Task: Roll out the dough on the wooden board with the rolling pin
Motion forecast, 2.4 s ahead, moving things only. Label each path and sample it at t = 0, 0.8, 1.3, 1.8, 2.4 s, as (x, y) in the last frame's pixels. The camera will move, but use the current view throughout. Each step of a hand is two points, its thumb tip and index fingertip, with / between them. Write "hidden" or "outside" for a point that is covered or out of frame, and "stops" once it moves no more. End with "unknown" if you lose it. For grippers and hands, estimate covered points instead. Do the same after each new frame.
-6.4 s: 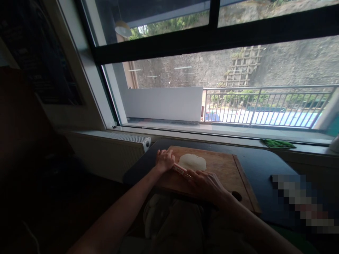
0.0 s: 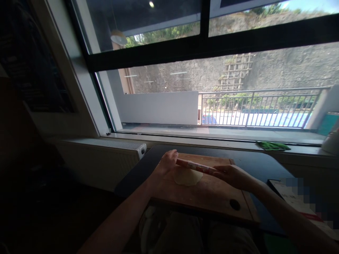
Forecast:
wooden rolling pin: (197, 167) (187, 173) (181, 179) (179, 173) (180, 176)
left hand: (177, 154)/(178, 151) (176, 163)/(176, 167) (176, 173)/(172, 167) (177, 164)/(176, 165) (179, 166)/(177, 163)
right hand: (215, 173)/(213, 174) (195, 175)/(197, 177) (195, 183)/(198, 172) (194, 162)/(196, 160) (195, 166)/(197, 163)

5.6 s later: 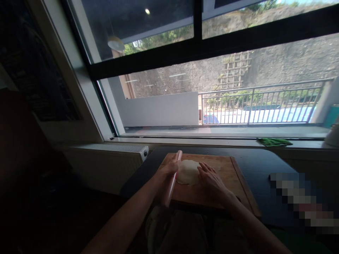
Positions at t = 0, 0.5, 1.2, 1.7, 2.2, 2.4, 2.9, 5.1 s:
wooden rolling pin: (173, 176) (175, 173) (178, 169) (175, 166) (171, 164) (172, 162) (174, 159) (196, 162)
right hand: (201, 175)/(198, 167) (196, 175)/(196, 167) (196, 174)/(195, 168) (196, 175)/(195, 168) (197, 159)/(191, 151) (196, 158)/(192, 157) (191, 157)/(190, 159) (206, 172)/(204, 165)

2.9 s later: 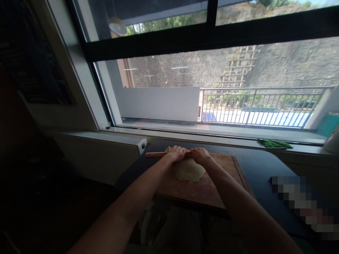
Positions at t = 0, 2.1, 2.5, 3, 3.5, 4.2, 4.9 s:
wooden rolling pin: (174, 154) (198, 159) (195, 156) (194, 159) stops
right hand: (193, 154)/(191, 155) (208, 170)/(206, 163) (206, 160)/(207, 156) (204, 158)/(205, 158) (196, 161)/(197, 158) (193, 154)/(195, 155) (194, 154)/(196, 155)

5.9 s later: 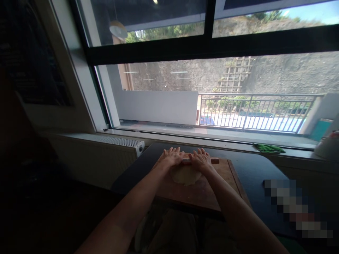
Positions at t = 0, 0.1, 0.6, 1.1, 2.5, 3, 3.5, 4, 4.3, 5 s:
wooden rolling pin: (190, 161) (190, 161) (191, 164) (192, 160) (192, 161) (190, 162) (190, 160) (190, 166) (189, 160) (190, 170)
left hand: (184, 152)/(180, 148) (184, 154)/(180, 149) (186, 168)/(183, 158) (189, 154)/(187, 156) (185, 157)/(185, 158) (183, 159)/(183, 159) (185, 156)/(183, 157) (182, 163)/(180, 159) (184, 155)/(181, 156) (181, 172)/(180, 161)
right hand: (190, 154)/(194, 153) (191, 156)/(194, 154) (192, 169)/(196, 158) (192, 158)/(193, 158) (192, 162)/(194, 158) (192, 162)/(195, 162) (191, 157)/(193, 158) (192, 169)/(193, 162) (189, 155)/(191, 157) (195, 176)/(194, 166)

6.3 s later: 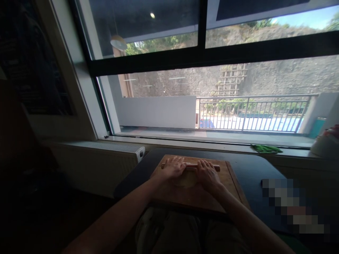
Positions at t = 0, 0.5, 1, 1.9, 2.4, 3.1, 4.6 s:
left hand: (185, 164)/(184, 160) (186, 158)/(185, 160) (183, 175)/(183, 165) (180, 171)/(183, 167) (184, 158)/(184, 161) (181, 174)/(184, 169) (185, 159)/(183, 159)
right hand: (196, 169)/(198, 162) (193, 160)/(195, 163) (196, 173)/(195, 170) (194, 177)/(195, 169) (193, 157)/(195, 159) (196, 180)/(197, 169) (190, 161)/(192, 160)

